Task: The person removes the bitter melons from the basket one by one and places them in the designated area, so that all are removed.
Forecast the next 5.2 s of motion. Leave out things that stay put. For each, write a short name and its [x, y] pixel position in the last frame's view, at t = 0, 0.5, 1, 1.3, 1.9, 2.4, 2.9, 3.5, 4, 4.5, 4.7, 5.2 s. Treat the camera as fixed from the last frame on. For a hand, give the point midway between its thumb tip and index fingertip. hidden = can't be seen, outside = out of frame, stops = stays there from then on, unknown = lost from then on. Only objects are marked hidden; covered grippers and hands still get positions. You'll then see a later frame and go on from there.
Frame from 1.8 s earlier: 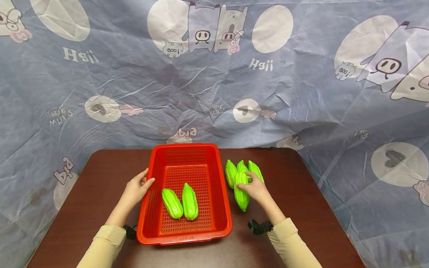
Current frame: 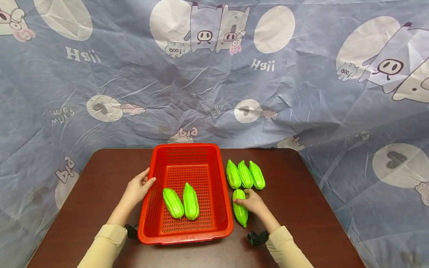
right hand: [245, 196] [247, 190] [246, 174] [239, 166] [219, 166] [203, 172] [196, 178] [193, 185] [191, 192] stops

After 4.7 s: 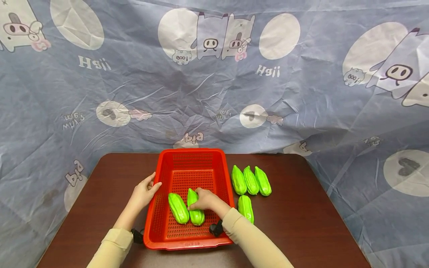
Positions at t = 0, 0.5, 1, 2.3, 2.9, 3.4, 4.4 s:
green bitter melon: [196, 208] [196, 204] [197, 192] [235, 176] [251, 184] [259, 194] [260, 209]
right hand: [196, 200] [197, 197] [198, 186] [237, 169] [256, 176] [264, 188] [264, 203]

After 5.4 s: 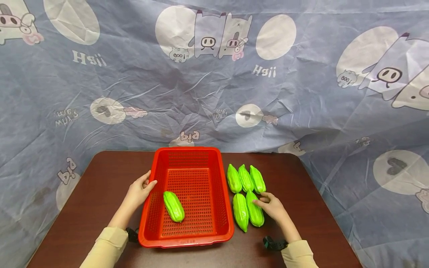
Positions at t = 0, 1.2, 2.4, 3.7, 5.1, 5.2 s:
right hand: [262, 197] [239, 165] [189, 179] [175, 200] [178, 200] [179, 198]

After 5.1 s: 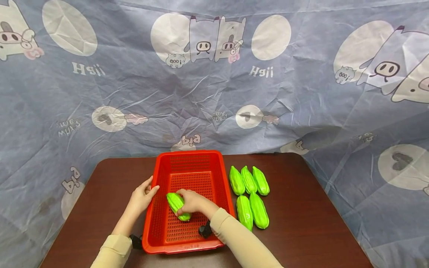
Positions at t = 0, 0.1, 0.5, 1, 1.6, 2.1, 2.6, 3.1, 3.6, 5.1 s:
green bitter melon: [178, 207] [179, 205] [181, 194] [194, 182] [219, 170] [242, 173] [257, 182] [270, 198] [274, 209] [271, 211]
right hand: [180, 204] [181, 202] [184, 191] [197, 179] [223, 167] [246, 169] [264, 180] [276, 194] [280, 206] [278, 209]

